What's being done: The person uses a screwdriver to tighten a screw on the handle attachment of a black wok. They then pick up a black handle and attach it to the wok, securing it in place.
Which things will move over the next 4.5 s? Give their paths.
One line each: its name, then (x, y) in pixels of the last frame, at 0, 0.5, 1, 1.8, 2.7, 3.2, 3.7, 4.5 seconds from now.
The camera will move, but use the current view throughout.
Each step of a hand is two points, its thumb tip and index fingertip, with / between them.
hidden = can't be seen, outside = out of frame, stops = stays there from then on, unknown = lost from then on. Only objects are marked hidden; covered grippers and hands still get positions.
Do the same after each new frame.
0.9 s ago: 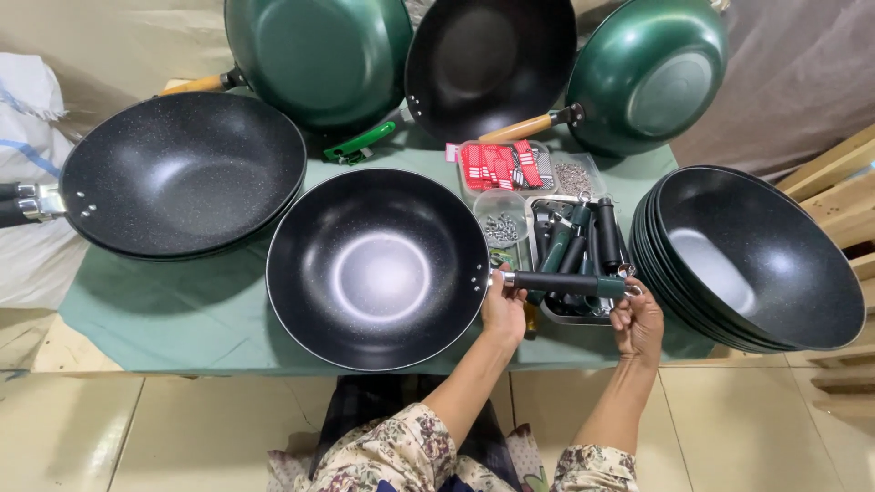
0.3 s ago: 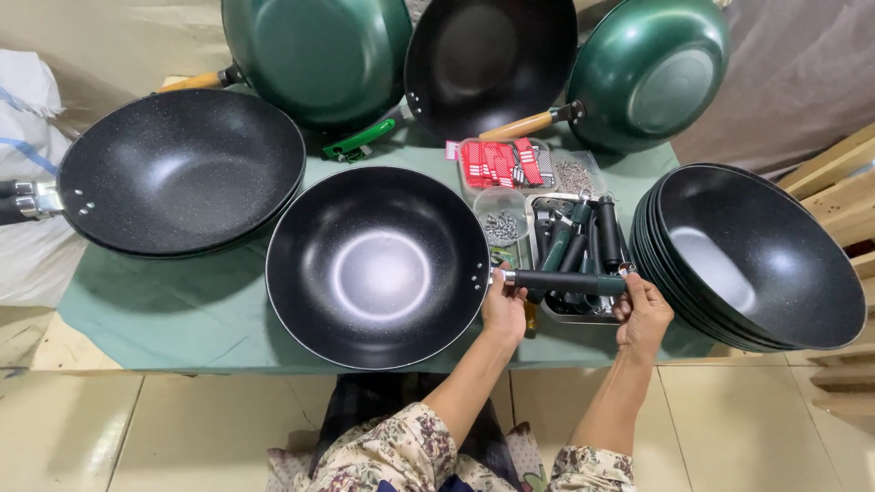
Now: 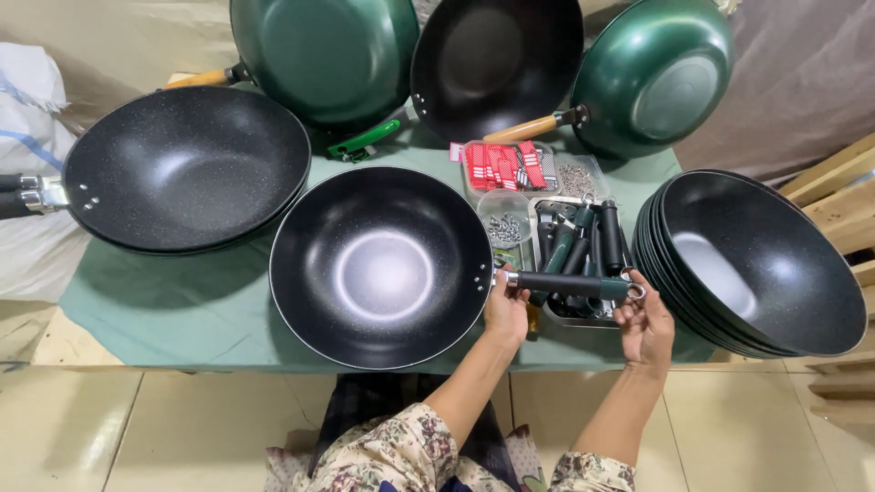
right hand: (650, 288)/(635, 271) (652, 290)/(638, 275) (648, 272)/(632, 284) (637, 289)/(633, 269) (627, 269)/(624, 263) (635, 292)/(632, 274) (641, 285)/(628, 279) (642, 273)/(629, 295)

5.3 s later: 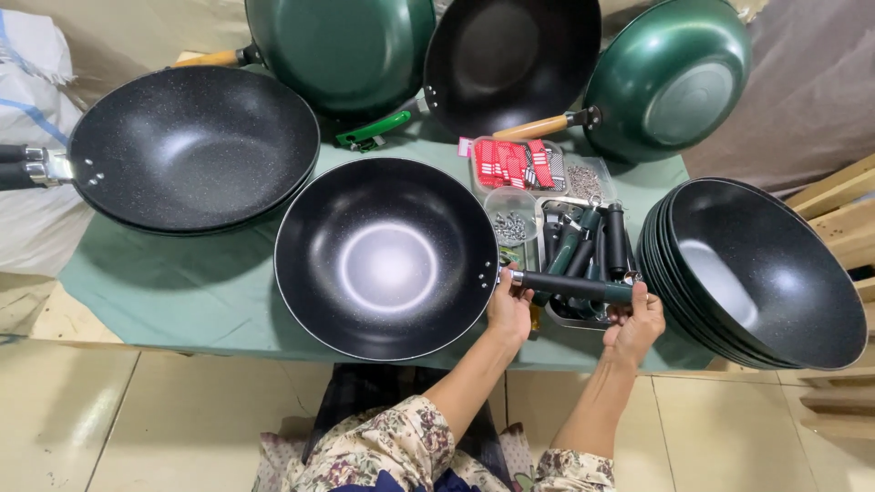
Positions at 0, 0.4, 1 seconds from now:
left hand: (503, 269)/(514, 263) (503, 269)/(515, 263) (512, 280)/(534, 292)

